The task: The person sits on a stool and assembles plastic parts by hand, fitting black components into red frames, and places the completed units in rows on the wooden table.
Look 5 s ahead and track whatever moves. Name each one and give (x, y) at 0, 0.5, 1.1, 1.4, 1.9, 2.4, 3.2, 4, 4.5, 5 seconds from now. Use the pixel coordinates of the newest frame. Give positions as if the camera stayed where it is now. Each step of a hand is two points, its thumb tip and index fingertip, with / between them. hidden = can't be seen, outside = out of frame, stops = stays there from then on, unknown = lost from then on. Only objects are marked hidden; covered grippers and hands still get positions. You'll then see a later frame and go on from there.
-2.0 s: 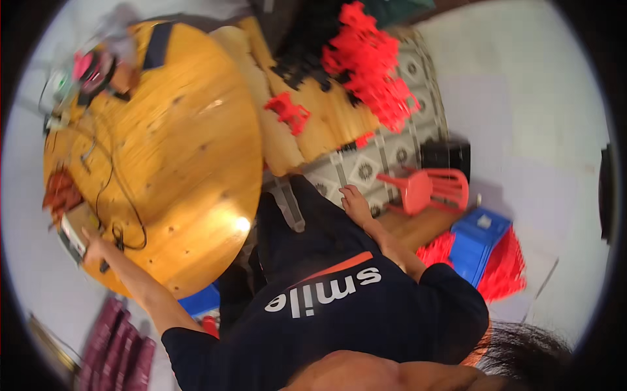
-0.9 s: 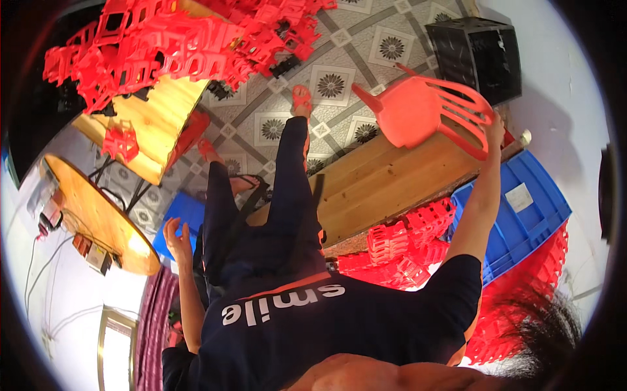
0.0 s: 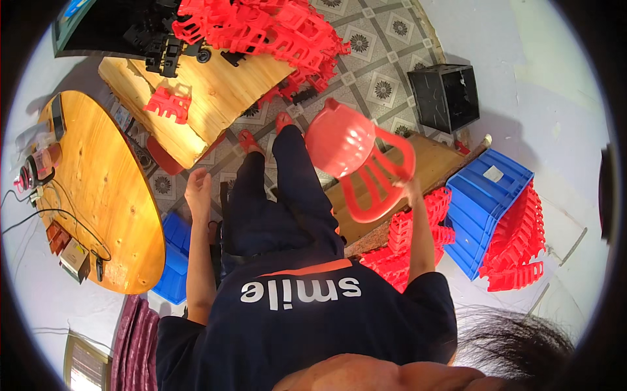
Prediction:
small red plastic chair: (351, 152) (349, 188) (319, 161) (327, 167) (313, 128) (307, 122) (289, 132) stops
left hand: (207, 175)/(203, 170) (221, 162)/(219, 157) (305, 143)/(292, 133) (313, 166)/(300, 150) (315, 126)/(311, 116) (309, 118)/(308, 104) (194, 126)/(187, 129) (189, 146)/(179, 152) (175, 141)/(165, 161) (167, 145)/(159, 169)
right hand: (394, 181)/(396, 174) (379, 216)/(383, 213) (343, 97)/(339, 93) (333, 103)/(329, 100) (310, 94)/(305, 92) (305, 96)/(298, 92) (258, 69)/(249, 62) (259, 79)/(249, 66) (265, 98)/(250, 86) (322, 108)/(325, 105)

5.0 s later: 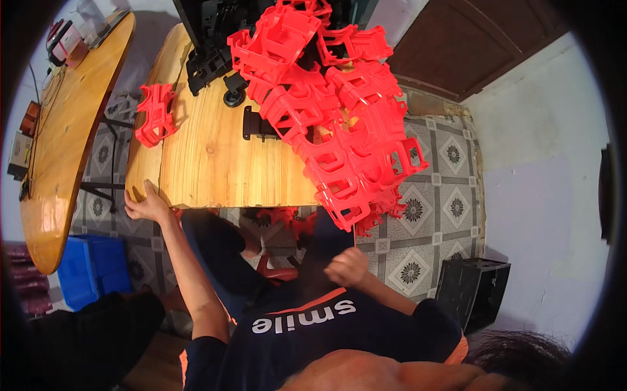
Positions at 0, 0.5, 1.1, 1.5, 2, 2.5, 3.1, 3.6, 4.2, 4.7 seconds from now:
black plastic base plate: (259, 124) (259, 124) (198, 145) (157, 181) (175, 173) (173, 165) (150, 179) stops
red plastic frame: (260, 51) (260, 51) (260, 51) (260, 51) (260, 51) (205, 73) (182, 209) (171, 227) (174, 237) (167, 244)
black plastic base plate: hidden hidden hidden hidden hidden hidden (223, 22) (215, 182) (184, 187) (193, 180)
left hand: (145, 180)/(122, 193) (240, 148)/(207, 134) (198, 148)/(183, 139) (150, 186)/(148, 181) (166, 169)/(169, 164) (178, 145)/(147, 146) (160, 223)/(165, 198) (152, 239)/(159, 216) (156, 248)/(159, 228) (151, 256)/(149, 235)
right hand: (326, 266)/(333, 264) (364, 179)/(399, 162) (220, 157)/(222, 125) (198, 74)/(205, 57) (228, 26)/(233, 15) (235, 92)/(238, 76) (230, 26)/(232, 20) (244, 182)/(240, 170) (200, 179)/(187, 170) (183, 177)/(177, 173)

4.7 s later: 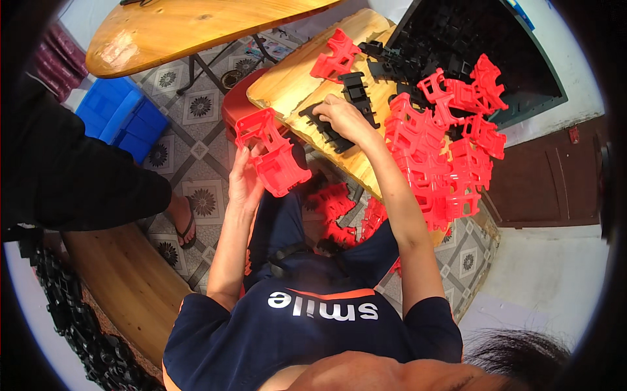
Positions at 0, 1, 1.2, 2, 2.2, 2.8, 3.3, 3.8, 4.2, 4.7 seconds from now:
red plastic frame: (335, 56) (335, 56) (335, 56) (335, 56) (335, 56) (335, 56) (313, 56) (282, 124) (290, 135) (300, 153)
black plastic base plate: (358, 98) (358, 98) (358, 98) (358, 98) (358, 98) (358, 98) (358, 98) (358, 98) (357, 100) (321, 137)
red plastic frame: (271, 152) (295, 162) (300, 163) (275, 84) (183, 7) (168, 6) stops
black plastic base plate: (328, 127) (307, 146) (307, 160) (281, 77) outside outside stops
left hand: (244, 149)/(252, 132) (281, 152)/(269, 120) (294, 146)/(277, 116) (305, 106)/(236, 56) outside (272, 23)/(244, 1) (274, 72)/(258, 63) (292, 143)/(247, 113) (251, 129)/(276, 114) (271, 125)/(304, 121)
right hand: (321, 118)/(318, 111) (316, 163)/(334, 166) (322, 155)/(336, 147) (329, 169)/(346, 108) (358, 157)/(368, 127) (339, 83)/(358, 64) (309, 87)/(322, 78) (308, 129)/(312, 120) (358, 117)/(359, 108) (331, 171)/(328, 154)

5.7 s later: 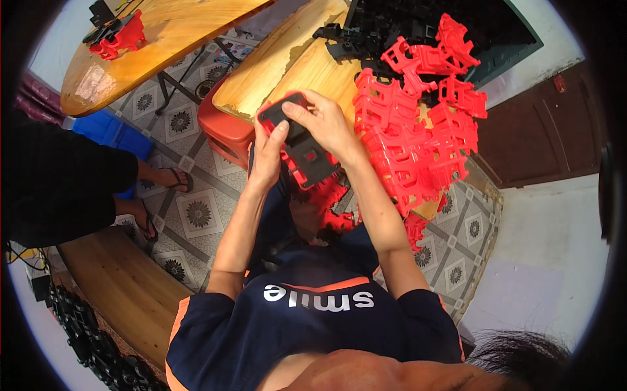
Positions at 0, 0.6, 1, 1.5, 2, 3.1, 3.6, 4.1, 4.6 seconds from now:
red plastic frame: (294, 145) (234, 116) (112, 67) (110, 67) (103, 65) stops
black plastic base plate: (299, 143) (229, 111) (101, 57) (99, 60) (93, 56) stops
red plastic frame: hidden (379, 103) (379, 103) (379, 103) (382, 108) (291, 103) (283, 117) (279, 129) (286, 135)
black plastic base plate: hidden hidden hidden (368, 56) (366, 60) (324, 88) (304, 100) (292, 111) (297, 119)
left hand: (282, 122)/(272, 105) (232, 122)/(173, 97) (84, 58)/(91, 63) (137, 71)/(124, 74) (374, 85)/(363, 80) (266, 117)/(236, 117) (261, 118)/(250, 114) (263, 121)/(252, 104) (280, 127)/(260, 101)
right hand: (291, 107)/(290, 102) (286, 136)/(279, 99) (300, 165)/(294, 143) (403, 171)/(412, 156) (356, 133)/(373, 102) (321, 126)/(314, 116) (307, 95)/(313, 94) (318, 137)/(304, 122) (314, 149)/(302, 131)

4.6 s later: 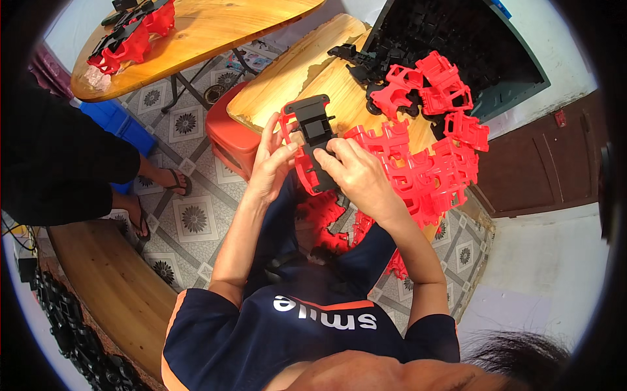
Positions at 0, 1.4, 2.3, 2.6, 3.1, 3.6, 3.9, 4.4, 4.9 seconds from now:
red plastic frame: (121, 51) (121, 51) (121, 51) (121, 51) (121, 51) (121, 51) (121, 51) (121, 51) (131, 27)
black plastic base plate: (114, 38) (114, 38) (114, 38) (114, 38) (114, 38) (114, 38) (114, 38) (114, 38) (125, 15)
red plastic frame: (155, 19) (155, 19) (155, 19) (155, 19) (155, 19) (155, 19) (155, 19) (143, 21) (150, 4)
black plastic base plate: (145, 8) (145, 8) (145, 8) (145, 8) (145, 8) (145, 8) (145, 8) (131, 16) outside
red plastic frame: (301, 152) (304, 158) (303, 158) (309, 162) (309, 120) (277, 124) (86, 110) (99, 79) (115, 52)
black plastic base plate: (317, 139) (321, 149) (321, 150) (320, 159) (305, 121) (278, 126) (79, 107) (93, 71) (109, 42)
left hand: (297, 144)/(277, 114) (302, 138)/(290, 111) (281, 127)/(295, 114) (311, 140)/(297, 114) (289, 99)/(290, 89) (293, 147)/(219, 94) (78, 104)/(69, 108) (87, 67)/(76, 76) (100, 38)/(102, 39)
right hand: (329, 169)/(320, 151) (328, 180)/(330, 160) (328, 183)/(331, 163) (335, 168)/(346, 141) (341, 140)/(345, 107) (313, 171)/(323, 111) (273, 130)/(285, 71) (148, 58)/(134, 20) (149, 28)/(147, 4)

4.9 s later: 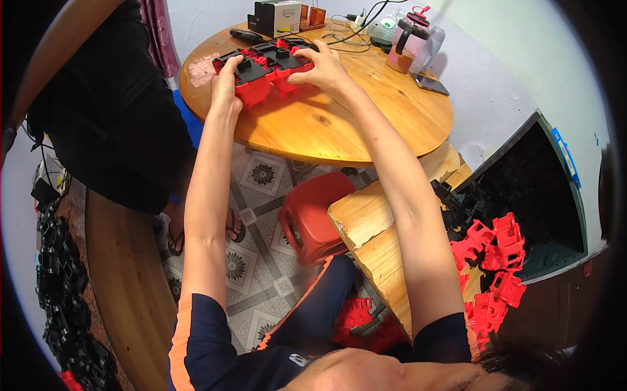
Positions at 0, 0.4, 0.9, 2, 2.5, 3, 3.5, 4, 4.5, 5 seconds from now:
red plastic frame: (277, 71) (296, 76) stops
black plastic base plate: (277, 55) (293, 58) stops
red plastic frame: (302, 57) (323, 71) stops
black plastic base plate: (299, 45) (322, 52) (322, 52) (322, 52) (322, 52) (322, 52) hidden hidden hidden hidden
red plastic frame: (246, 82) (263, 81) (246, 75) stops
black plastic base plate: (244, 66) (261, 63) (247, 60) stops
red plastic frame: (448, 296) (448, 296) (448, 296) (406, 279) (380, 276) (377, 272) (371, 280) (379, 276) (387, 283) (388, 286)
black plastic base plate: (444, 195) (444, 195) (444, 195) (444, 195) (444, 197) (425, 252) (398, 263) (409, 268) (400, 273) (397, 275)
left hand: (238, 57)/(238, 58) (247, 53)/(247, 55) (421, 252)/(418, 226) (365, 264)/(383, 245) (360, 277)/(351, 238) (362, 267)/(354, 239) (358, 274)/(347, 243) (374, 280)/(353, 237) (387, 291)/(362, 242) (391, 295)/(368, 244)
right hand: (291, 82)/(296, 52) (314, 92)/(320, 50) (478, 255)/(484, 246) (398, 316)/(421, 293) (439, 189)/(443, 176) (423, 264)/(437, 250) (410, 266)/(400, 257) (429, 275)/(441, 275) (408, 293)/(423, 300) (404, 292)/(418, 304)

